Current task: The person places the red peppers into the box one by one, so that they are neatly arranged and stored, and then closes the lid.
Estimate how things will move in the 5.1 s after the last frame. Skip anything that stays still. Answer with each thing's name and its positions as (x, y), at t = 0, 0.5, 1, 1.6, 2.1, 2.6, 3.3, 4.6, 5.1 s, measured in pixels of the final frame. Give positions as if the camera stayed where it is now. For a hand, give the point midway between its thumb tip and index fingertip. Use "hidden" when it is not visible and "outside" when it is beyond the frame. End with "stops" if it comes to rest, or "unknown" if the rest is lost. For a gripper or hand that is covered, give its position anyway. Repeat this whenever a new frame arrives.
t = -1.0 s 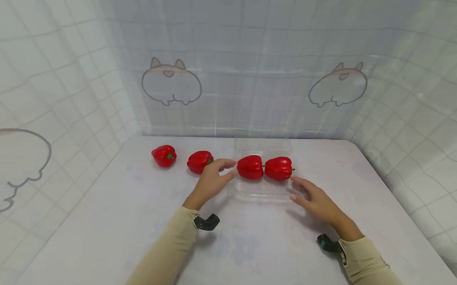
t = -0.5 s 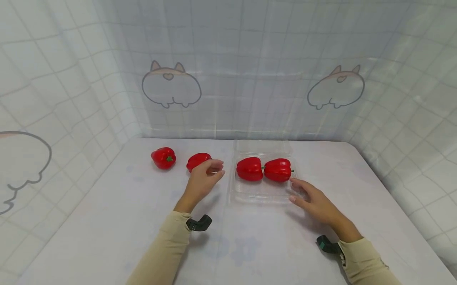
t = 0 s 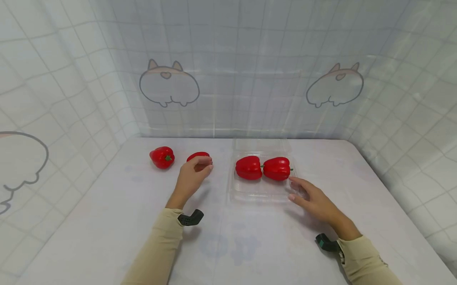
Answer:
red bell pepper: (199, 159) (199, 159) (200, 163) (201, 163) (200, 162) (204, 160) (204, 162) (210, 166) (221, 169)
left hand: (205, 164) (190, 159) (192, 161) (192, 162) (192, 162) (194, 159) (193, 158) (202, 160) (213, 164)

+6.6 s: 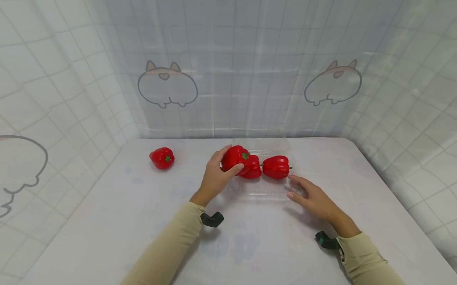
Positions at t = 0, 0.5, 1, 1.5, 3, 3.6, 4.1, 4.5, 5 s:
red bell pepper: (236, 160) (248, 163) (264, 167) (274, 175) (275, 178) stops
left hand: (231, 155) (245, 158) (261, 162) (272, 171) (269, 174) stops

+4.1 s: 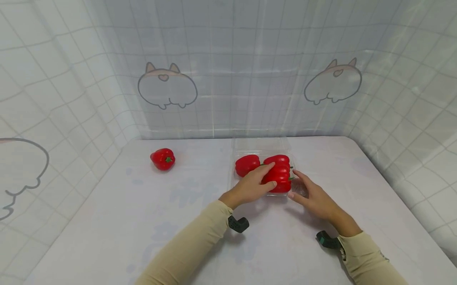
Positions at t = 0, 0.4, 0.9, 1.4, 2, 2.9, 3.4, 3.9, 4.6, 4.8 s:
left hand: (270, 175) (270, 177) (269, 176) (270, 178) (272, 181) (271, 181) (270, 181) (255, 178) (219, 161) (207, 157)

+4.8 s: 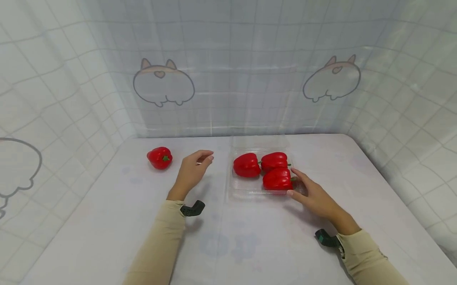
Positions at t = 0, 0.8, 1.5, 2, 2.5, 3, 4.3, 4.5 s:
left hand: (205, 156) (149, 151) (148, 153) (148, 155) (147, 154) (148, 155) (143, 157) (141, 155)

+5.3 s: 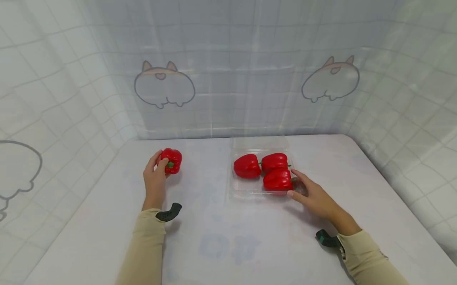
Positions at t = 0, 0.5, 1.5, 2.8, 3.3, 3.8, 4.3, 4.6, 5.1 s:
red bell pepper: (170, 161) (182, 161) (197, 164) (195, 167) (197, 168) (203, 169) (210, 168) (214, 168) (220, 167)
left hand: (155, 154) (168, 155) (182, 159) (180, 160) (181, 161) (189, 160) (198, 159) (200, 158) (207, 158)

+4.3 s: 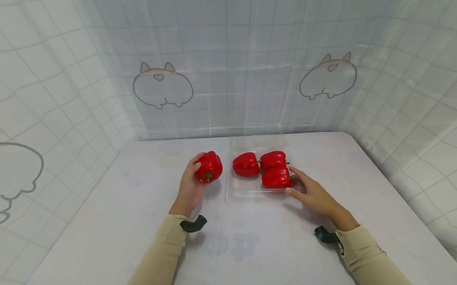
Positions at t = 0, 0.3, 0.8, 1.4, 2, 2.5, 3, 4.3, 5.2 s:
red bell pepper: (208, 167) (213, 167) (218, 166) (224, 166) (229, 166) (236, 167) (240, 169) (254, 176) (252, 175)
left hand: (197, 158) (199, 158) (205, 157) (212, 155) (221, 155) (232, 157) (237, 160) (249, 169) (249, 172)

